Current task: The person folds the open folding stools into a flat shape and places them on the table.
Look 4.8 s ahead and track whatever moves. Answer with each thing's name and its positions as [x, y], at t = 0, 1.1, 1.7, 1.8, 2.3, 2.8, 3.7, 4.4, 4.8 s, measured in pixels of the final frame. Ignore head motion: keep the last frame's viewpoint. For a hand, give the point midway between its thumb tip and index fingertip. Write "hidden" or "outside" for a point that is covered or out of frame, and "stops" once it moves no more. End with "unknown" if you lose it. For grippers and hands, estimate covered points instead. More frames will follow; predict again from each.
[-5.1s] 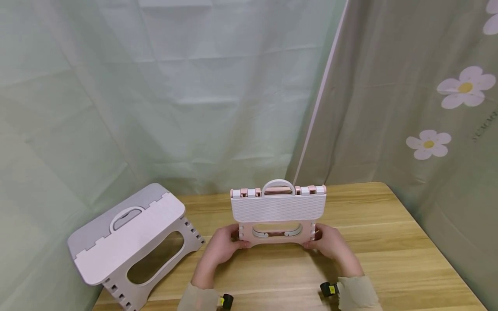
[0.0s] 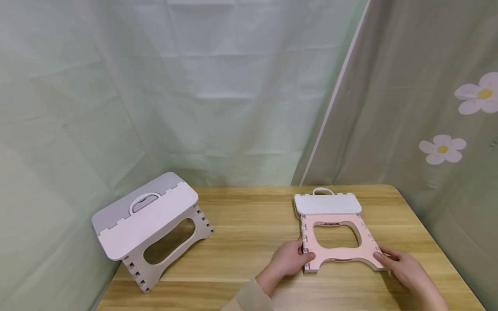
left hand: [304, 253] [244, 233] [180, 248] [168, 252] [121, 268] [137, 264] [133, 267] [136, 268] [143, 264]
right hand: [370, 250] [378, 222] [358, 220] [358, 220] [355, 223] [356, 225] [356, 227] stops

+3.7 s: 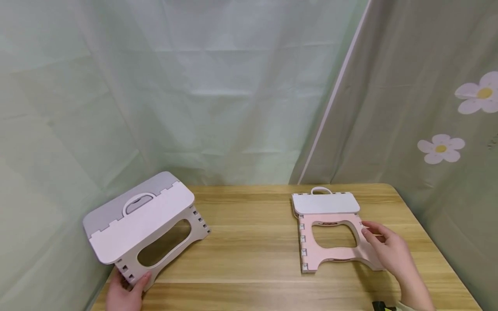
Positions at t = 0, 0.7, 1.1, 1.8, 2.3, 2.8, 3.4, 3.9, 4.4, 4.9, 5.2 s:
grey and white folding stool: [146, 230] [146, 230] [155, 227] [192, 217] [216, 213] [229, 212] [240, 212] stops
left hand: [127, 270] [131, 271] [138, 267] [167, 251] [185, 247] [197, 242] [204, 239] stops
right hand: [355, 227] [353, 227] [352, 229] [339, 228] [321, 229] [293, 232] [269, 234] [265, 238] [263, 241] stops

